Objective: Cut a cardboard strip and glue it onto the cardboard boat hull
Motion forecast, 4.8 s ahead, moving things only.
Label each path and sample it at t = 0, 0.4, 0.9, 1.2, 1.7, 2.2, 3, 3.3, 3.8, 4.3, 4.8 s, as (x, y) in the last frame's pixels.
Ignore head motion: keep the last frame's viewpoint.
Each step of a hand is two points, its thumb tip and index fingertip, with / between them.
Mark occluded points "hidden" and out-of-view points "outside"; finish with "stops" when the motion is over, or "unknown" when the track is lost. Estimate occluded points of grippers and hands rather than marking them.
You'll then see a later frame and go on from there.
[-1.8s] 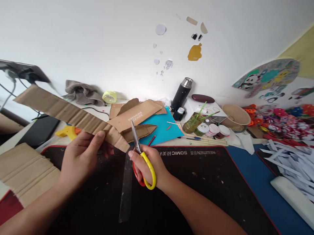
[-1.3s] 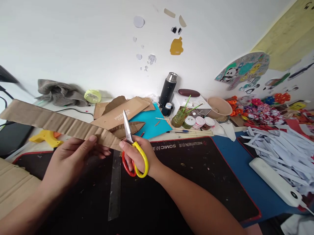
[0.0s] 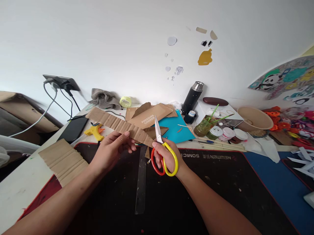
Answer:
long creased cardboard strip: (120, 127) (117, 128) (118, 128) (126, 123) (122, 127) (128, 131) (116, 122) (106, 115) (104, 115) (106, 117) (108, 117)
scissors with red and yellow handles: (161, 147) (160, 147) (162, 147) (157, 150) (162, 146) (166, 142) (154, 153) (147, 162) (147, 165) (145, 171) (143, 172)
left hand: (133, 132)/(132, 140) (134, 133)/(135, 136) (133, 133)/(132, 137) (133, 132)/(132, 133) (135, 133)/(134, 138) (126, 134)/(125, 132) (120, 123)/(118, 129) (109, 117)/(109, 123) (103, 115)/(106, 120) (106, 116)/(107, 121) (107, 117)/(113, 120)
right hand: (151, 141)/(154, 148) (150, 142)/(153, 149) (151, 140)/(154, 147) (145, 148)/(149, 154) (152, 140)/(151, 146) (155, 136)/(156, 143) (144, 148)/(141, 155) (140, 159)/(134, 162) (136, 163)/(134, 167) (129, 174)/(133, 174) (126, 177)/(132, 176)

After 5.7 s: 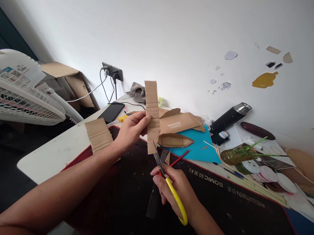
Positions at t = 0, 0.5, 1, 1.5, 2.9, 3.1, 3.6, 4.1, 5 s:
right hand: (151, 174)/(151, 179) (151, 173)/(151, 181) (150, 174)/(154, 183) (152, 173)/(156, 184) (153, 177)/(158, 185) (152, 176)/(157, 185) (146, 185)/(153, 180) (149, 177)/(156, 184) (149, 178)/(156, 185)

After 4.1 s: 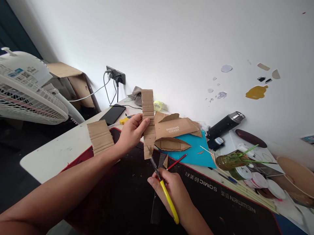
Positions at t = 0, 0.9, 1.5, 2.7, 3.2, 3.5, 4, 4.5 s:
right hand: (147, 178)/(153, 186) (147, 180)/(153, 187) (136, 212)/(149, 184) (144, 182)/(151, 189) (145, 179)/(152, 188) (145, 179)/(151, 188) (137, 200)/(148, 187) (137, 225)/(147, 186)

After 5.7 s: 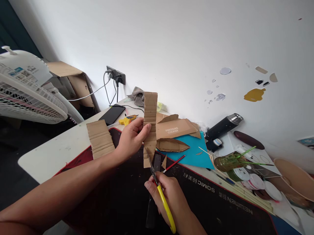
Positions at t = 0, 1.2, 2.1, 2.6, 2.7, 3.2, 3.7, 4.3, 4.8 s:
right hand: (144, 181)/(149, 190) (140, 190)/(148, 187) (134, 215)/(146, 186) (137, 197)/(146, 186) (139, 191)/(146, 187) (143, 180)/(148, 190) (147, 179)/(151, 191) (138, 192)/(147, 190) (138, 194)/(146, 188)

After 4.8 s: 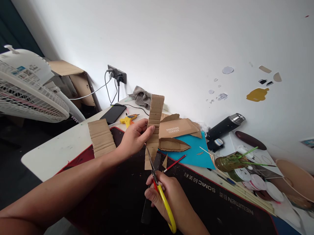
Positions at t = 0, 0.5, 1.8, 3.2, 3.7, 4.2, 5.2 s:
right hand: (139, 193)/(147, 187) (143, 182)/(150, 190) (149, 177)/(154, 189) (134, 221)/(149, 188) (137, 226)/(146, 186) (141, 194)/(148, 185) (147, 177)/(154, 189)

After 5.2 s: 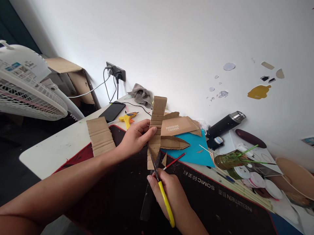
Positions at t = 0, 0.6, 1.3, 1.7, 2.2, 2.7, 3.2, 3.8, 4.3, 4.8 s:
scissors with red and yellow handles: (159, 181) (159, 181) (158, 183) (157, 182) (159, 181) (158, 182) (154, 185) (179, 165) (182, 162) (188, 158)
left hand: (158, 127)/(153, 134) (160, 128)/(150, 136) (159, 128)/(154, 134) (159, 128)/(152, 136) (161, 130)/(155, 136) (161, 130)/(156, 136) (160, 126)/(156, 130) (162, 129)/(158, 130) (165, 136)/(158, 134) (158, 127)/(153, 109)
right hand: (146, 175)/(153, 187) (149, 175)/(155, 186) (140, 220)/(147, 184) (137, 194)/(148, 186) (145, 178)/(151, 186) (146, 175)/(152, 187) (143, 180)/(149, 190) (170, 155)/(166, 163) (174, 152)/(172, 160) (178, 151)/(179, 157)

